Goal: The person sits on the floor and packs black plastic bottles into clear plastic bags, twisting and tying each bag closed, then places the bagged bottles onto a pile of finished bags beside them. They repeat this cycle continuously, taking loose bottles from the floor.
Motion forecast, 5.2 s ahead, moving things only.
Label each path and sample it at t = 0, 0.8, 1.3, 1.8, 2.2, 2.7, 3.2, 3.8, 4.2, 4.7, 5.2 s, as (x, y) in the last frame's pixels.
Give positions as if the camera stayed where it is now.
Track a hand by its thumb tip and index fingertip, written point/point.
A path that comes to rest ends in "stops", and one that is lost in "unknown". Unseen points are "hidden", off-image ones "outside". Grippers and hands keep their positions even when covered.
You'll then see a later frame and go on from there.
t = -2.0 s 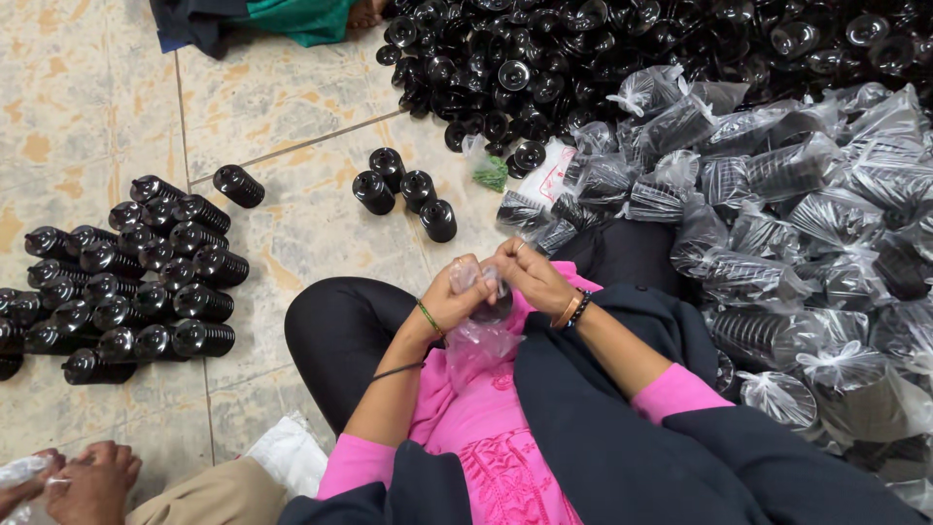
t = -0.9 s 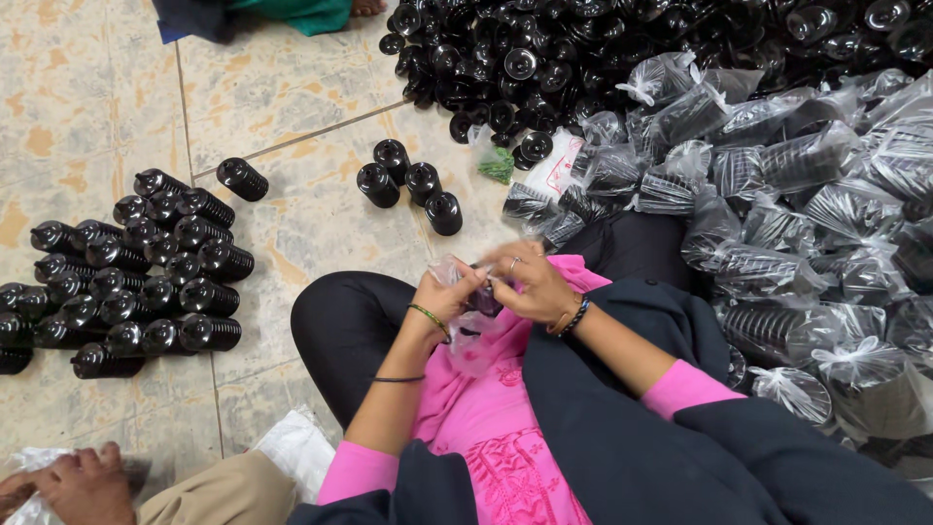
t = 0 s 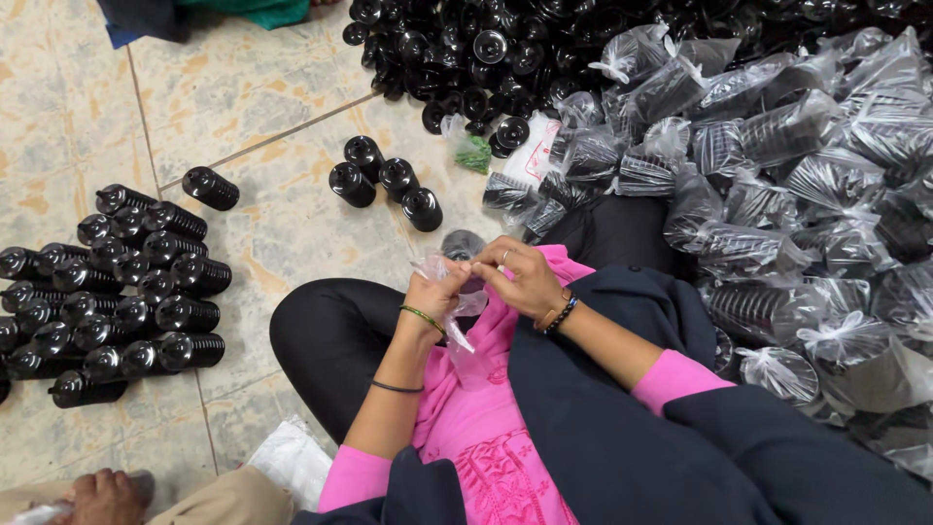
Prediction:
black ribbed bottle in a clear bag: (465, 260) (501, 271) (493, 267) (482, 261) (486, 260) (454, 210) (495, 241) (490, 283) (468, 261) (450, 243) (449, 253)
bunch of clear plastic bags: (456, 314) (426, 314) (442, 322) (428, 321) (444, 309) (415, 247) (444, 279) (398, 297) (431, 299) (401, 297) (417, 306)
left hand: (468, 267)/(465, 269) (505, 267)/(504, 239) (483, 253)/(481, 247) (466, 248)/(468, 241) (448, 230)/(458, 228) (427, 170)/(435, 181) (490, 215)/(487, 230) (474, 254)/(469, 252) (464, 237)/(459, 243) (442, 235)/(439, 230) (434, 242)/(427, 242)
right hand: (478, 270)/(478, 264) (511, 244)/(509, 242) (497, 261)/(494, 234) (496, 250)/(497, 237) (490, 209)/(485, 209) (461, 208)/(466, 207) (507, 206)/(505, 209) (483, 263)/(483, 253) (475, 250)/(479, 242) (449, 226)/(457, 226) (450, 240)/(449, 235)

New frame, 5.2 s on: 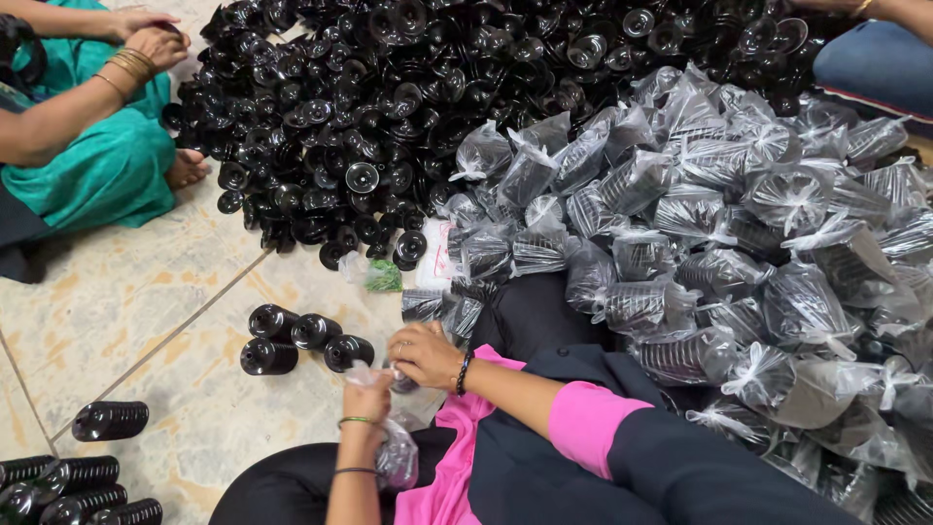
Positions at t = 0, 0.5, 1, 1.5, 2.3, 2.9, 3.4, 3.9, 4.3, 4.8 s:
black ribbed bottle in a clear bag: (402, 376) (403, 384) (400, 365) (426, 390) (416, 375) (428, 383) (405, 370) (406, 357) (417, 365) (415, 358)
left hand: (385, 370)/(378, 372) (391, 364)/(387, 371) (378, 363)/(374, 367) (415, 365)/(411, 368) (406, 367)/(402, 377) (409, 379)/(409, 365) (394, 367)/(390, 372) (390, 361)/(376, 366) (394, 364)/(382, 361) (393, 359)/(388, 364)
right hand: (398, 365)/(395, 361) (398, 370)/(395, 364) (417, 350)/(426, 347) (416, 354)/(420, 350) (418, 379)/(414, 371) (421, 362)/(425, 357) (410, 380)/(409, 365) (417, 355)/(421, 353) (420, 355)/(425, 353) (418, 346)/(422, 340)

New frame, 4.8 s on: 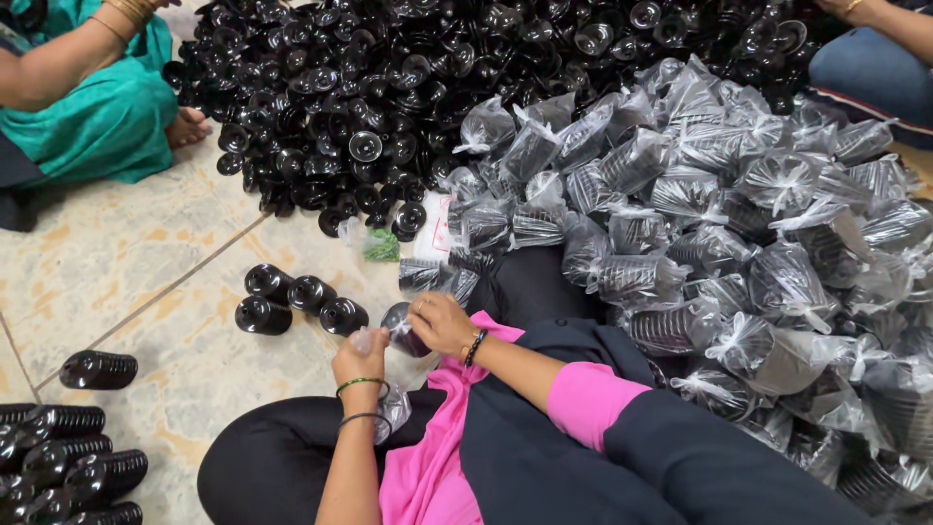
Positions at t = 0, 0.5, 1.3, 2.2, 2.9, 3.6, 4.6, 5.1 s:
black ribbed bottle in a clear bag: (407, 330) (448, 287) (694, 141) stops
black ribbed bottle: (343, 316) (343, 316) (362, 318) (433, 319) hidden hidden hidden hidden
bunch of clear plastic bags: (388, 405) (387, 400) hidden (417, 319) (430, 320) (409, 333) (423, 338) (431, 338)
left hand: (385, 331)/(379, 335) (369, 320)/(375, 330) (386, 321)/(347, 314) (439, 332)/(412, 313) (391, 281)/(404, 274) (366, 292)/(391, 295) (392, 285)/(395, 291) (401, 304)/(391, 303)
right hand: (411, 317)/(414, 312) (460, 248)/(452, 244) (412, 301)/(407, 287) (443, 284)/(417, 270) (436, 302)/(432, 302) (415, 318)/(416, 307) (421, 290)/(417, 277) (422, 300)/(419, 299)

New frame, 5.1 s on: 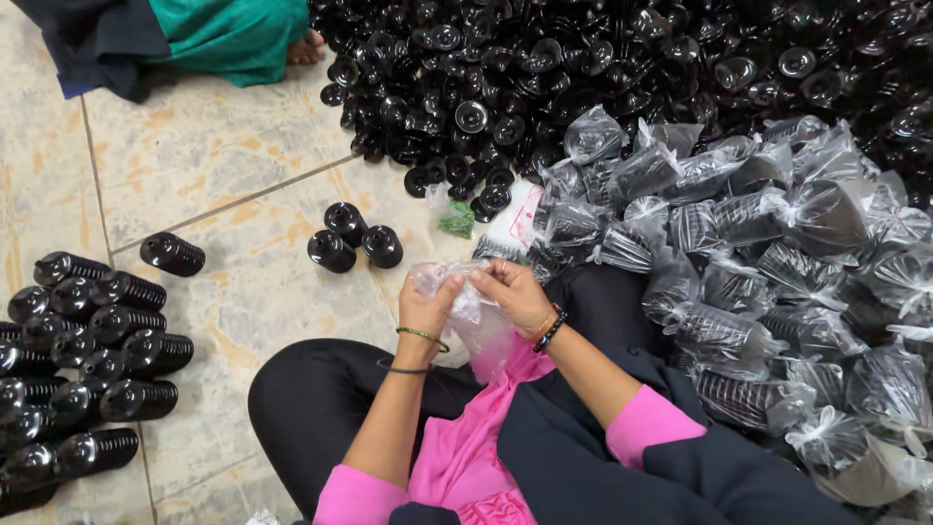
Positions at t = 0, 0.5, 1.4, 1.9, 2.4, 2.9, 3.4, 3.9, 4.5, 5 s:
bunch of clear plastic bags: (474, 318) (461, 326) (457, 328) (448, 329) (457, 329) (461, 328) (455, 419) (429, 394) (455, 352) (452, 357)
single clear plastic bag: hidden hidden hidden hidden hidden hidden (485, 413) (518, 381) (451, 286) (458, 297)
left hand: (457, 277)/(446, 272) (449, 284)/(449, 298) (454, 293)/(455, 284) (438, 291)/(435, 301) (450, 293)/(448, 296) (456, 294)/(458, 306) (446, 378)/(428, 403) (452, 348)/(447, 342) (448, 288)/(453, 300) (439, 292)/(431, 301)
right hand: (476, 279)/(472, 277) (469, 282)/(469, 286) (459, 283)/(456, 284) (454, 288)/(456, 294) (462, 287)/(465, 287) (472, 280)/(474, 290) (500, 360)/(492, 362) (495, 323)/(495, 319) (480, 275)/(486, 285) (484, 295)/(480, 295)

